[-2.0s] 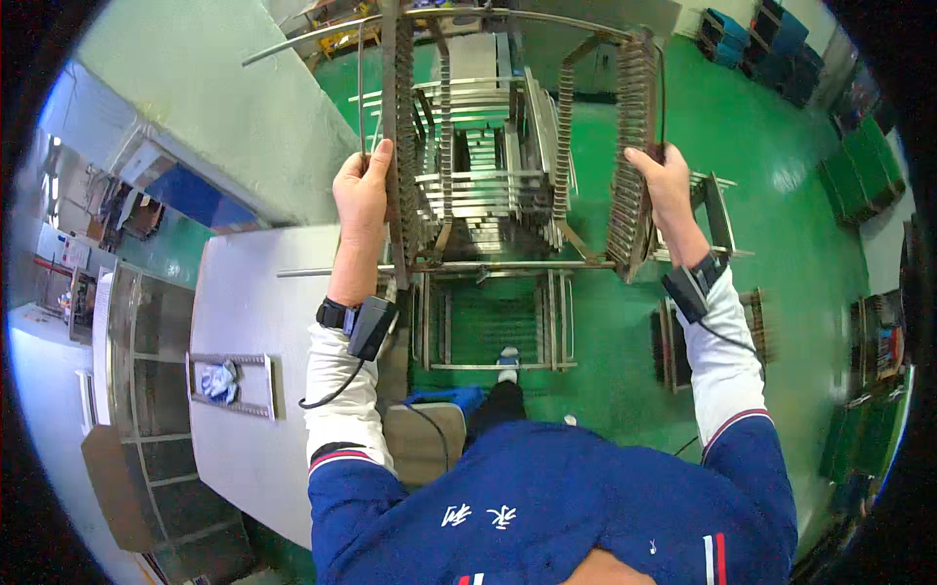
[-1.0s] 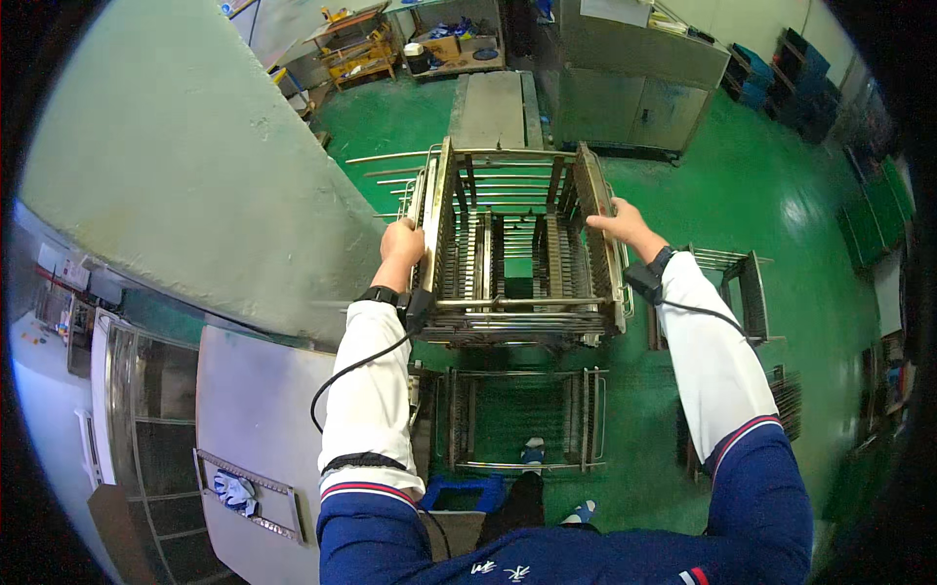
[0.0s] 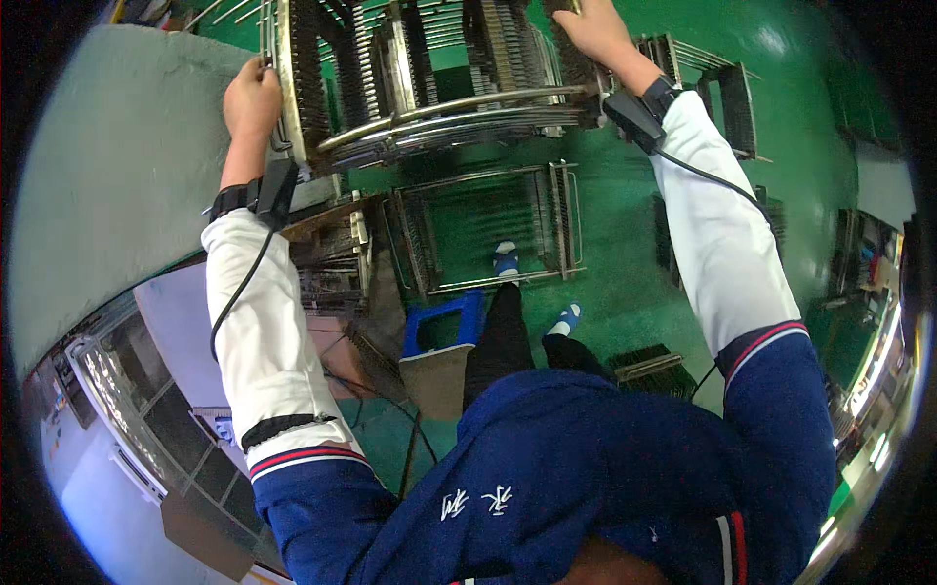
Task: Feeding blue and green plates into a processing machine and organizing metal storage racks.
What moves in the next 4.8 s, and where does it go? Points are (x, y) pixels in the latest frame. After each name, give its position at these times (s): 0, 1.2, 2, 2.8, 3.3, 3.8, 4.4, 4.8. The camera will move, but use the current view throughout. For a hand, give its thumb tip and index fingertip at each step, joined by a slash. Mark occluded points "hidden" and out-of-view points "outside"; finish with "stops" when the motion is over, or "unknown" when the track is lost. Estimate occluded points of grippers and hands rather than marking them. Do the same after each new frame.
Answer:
slotted metal rack: (432, 51) (418, 18) stops
slotted metal rack: (483, 230) (483, 230) (481, 230) (574, 278) (721, 243) outside outside outside
left hand: (269, 71)/(265, 62) (406, 246)/(402, 246) (417, 252)/(407, 252) (510, 295)/(500, 311) (642, 298)/(645, 290) (640, 72)/(661, 73) (583, 29)/outside outside
right hand: (567, 11)/outside (617, 198)/(615, 206) (554, 221)/(561, 225) (655, 264)/(664, 266) (852, 320)/(869, 330) unknown

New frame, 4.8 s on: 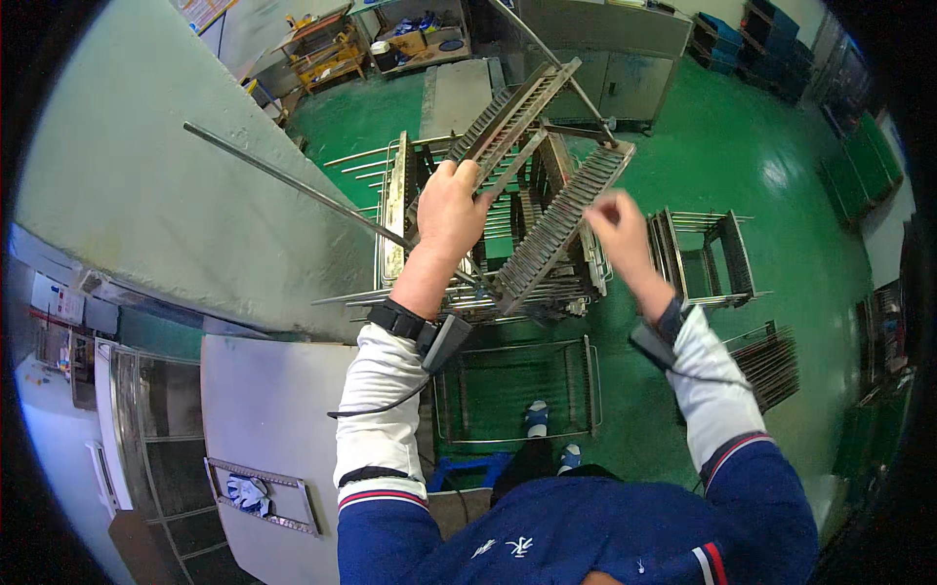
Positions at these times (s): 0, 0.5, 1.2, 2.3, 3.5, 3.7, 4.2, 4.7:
slotted metal rack: (530, 187) (510, 187) (484, 179) (472, 196) (487, 200) (490, 193) (492, 181) (487, 169)
left hand: (486, 196)/(475, 179) (466, 171)/(461, 163) (410, 184)/(403, 184) (407, 217)/(392, 216) (492, 193)/(467, 171) (551, 189)/(516, 187) (547, 186)/(544, 196) (552, 166)/(546, 182)
right hand: (583, 220)/(592, 209) (550, 248)/(552, 242) (554, 172)/(564, 169) (541, 196)/(550, 189) (564, 205)/(583, 192) (557, 202)/(578, 179) (558, 206)/(572, 179) (561, 198)/(571, 178)

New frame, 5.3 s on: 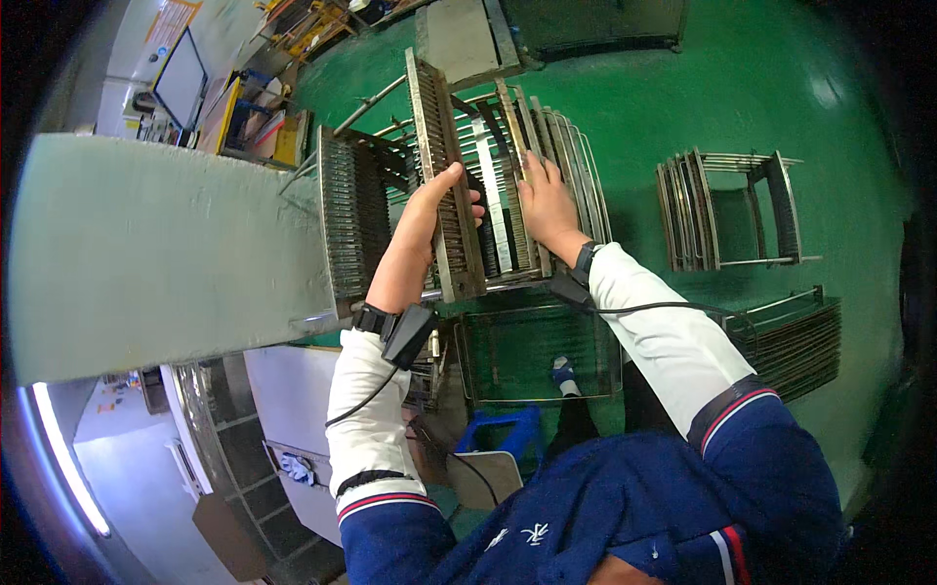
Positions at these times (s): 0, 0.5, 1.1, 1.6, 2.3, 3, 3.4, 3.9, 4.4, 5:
slotted metal rack: (392, 197) (386, 200) (424, 202) (424, 203) (433, 207) (434, 195) (438, 195) (439, 233) (428, 252) (428, 252)
left hand: (455, 168)/(467, 182) (446, 169)/(459, 181) (508, 177)/(507, 184) (380, 232)/(338, 211) (373, 249)/(346, 231) (370, 236)/(349, 222) (373, 234)/(355, 224) (354, 243)/(332, 231) (517, 449)/(517, 438) (522, 470)/(524, 462)
right hand: (526, 184)/(534, 155) (526, 177)/(533, 150) (525, 179)/(533, 154) (505, 178)/(526, 143) (500, 197)/(506, 153) (496, 216)/(514, 176) (502, 214)/(518, 183) (534, 234)/(556, 206) (671, 491)/(672, 489) (622, 541)/(619, 542)

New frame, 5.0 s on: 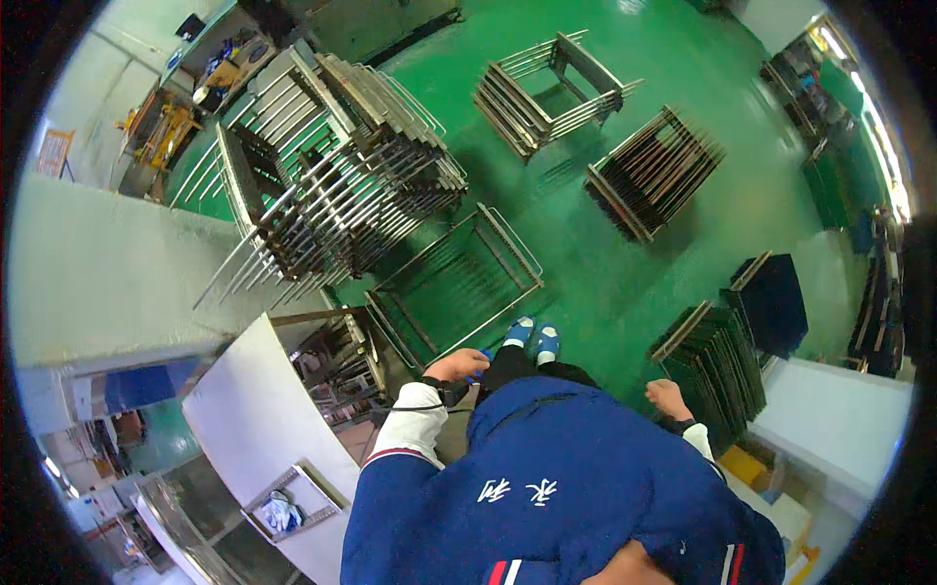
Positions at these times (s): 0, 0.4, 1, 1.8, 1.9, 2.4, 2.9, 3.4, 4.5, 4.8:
left hand: (489, 365)/(489, 363) (471, 376)/(469, 375) (505, 375)/(504, 370) (589, 376)/(583, 365) (594, 374)/(588, 363) (680, 327)/(673, 327) (715, 346)/(699, 347) (704, 324)/(684, 329) (675, 323)/(676, 321) (681, 325)/(683, 327)
right hand: (651, 384)/(650, 389) (632, 414)/(627, 420) (593, 490)/(591, 494) (593, 489)/(592, 493) (598, 488)/(596, 492) (693, 467)/(684, 467) (687, 485)/(686, 484) (737, 453)/(724, 456) (722, 453)/(721, 446) (723, 458)/(722, 450)

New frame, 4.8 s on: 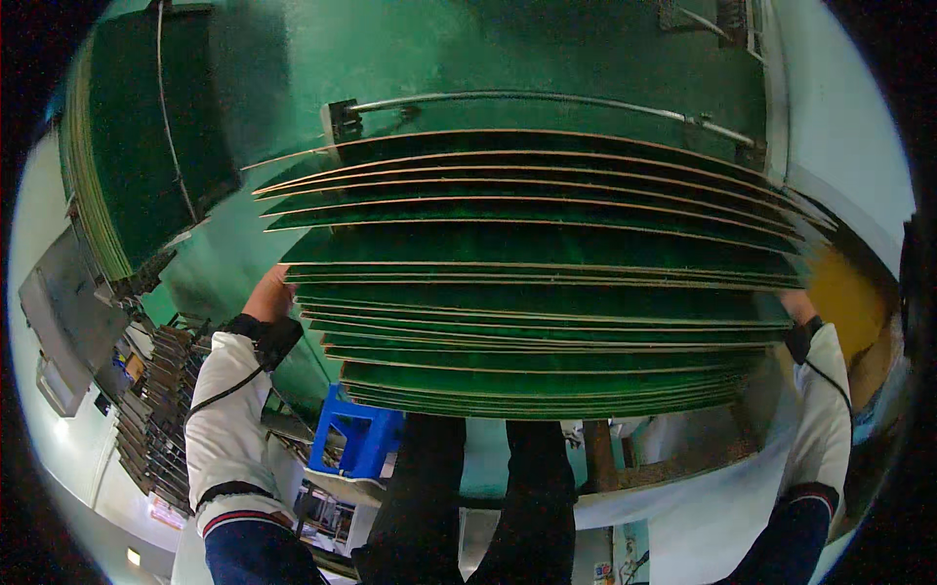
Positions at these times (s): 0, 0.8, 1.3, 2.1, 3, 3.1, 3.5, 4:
rack of green plates: (534, 271) (523, 411) (500, 508) (620, 582) (645, 578) outside (657, 584) (665, 568)
left hand: (303, 288)/(317, 277) (250, 460)/(245, 432) (213, 485)/(203, 454) (69, 379)/(87, 356) unknown
right hand: (772, 300)/(766, 273) (792, 392)/(785, 363) (761, 474)/(765, 449) (635, 582)/(651, 569) outside/(628, 574) outside/(620, 570) (602, 582)/(602, 564) (606, 577)/(604, 559)

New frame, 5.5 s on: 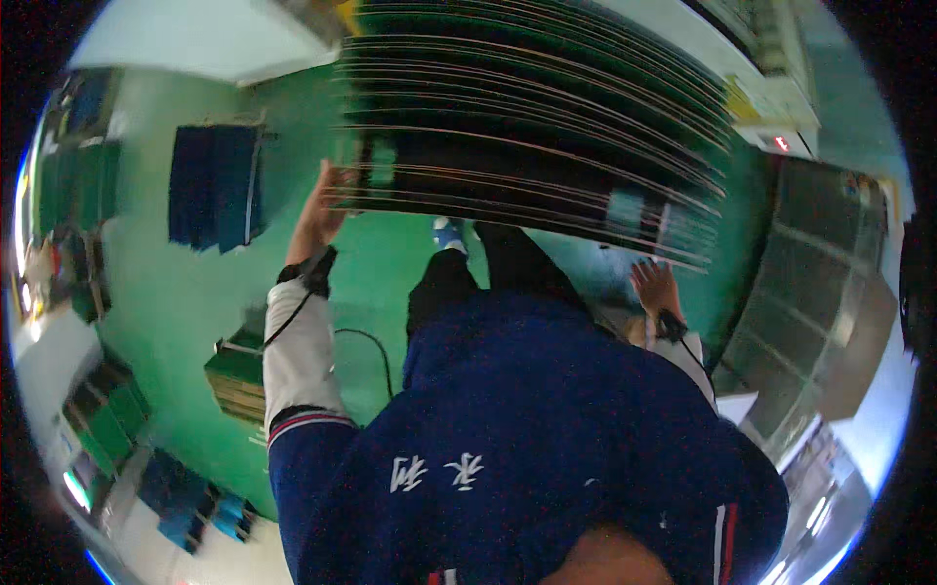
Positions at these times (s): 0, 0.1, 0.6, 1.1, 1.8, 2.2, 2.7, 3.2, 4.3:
left hand: (321, 160)/(352, 166) (327, 159)/(360, 164) (336, 164)/(364, 171) (343, 167)/(364, 176) (355, 234)/(373, 231) (306, 271)/(315, 273) outside outside (335, 241)/(340, 245)
right hand: (636, 285)/(638, 268) (637, 276)/(639, 261) (648, 265)/(640, 255) (671, 263)/(660, 255) (594, 248)/(593, 231) (563, 261)/(564, 237) (569, 232)/(577, 223) (578, 223)/(587, 217) (569, 225)/(576, 224)

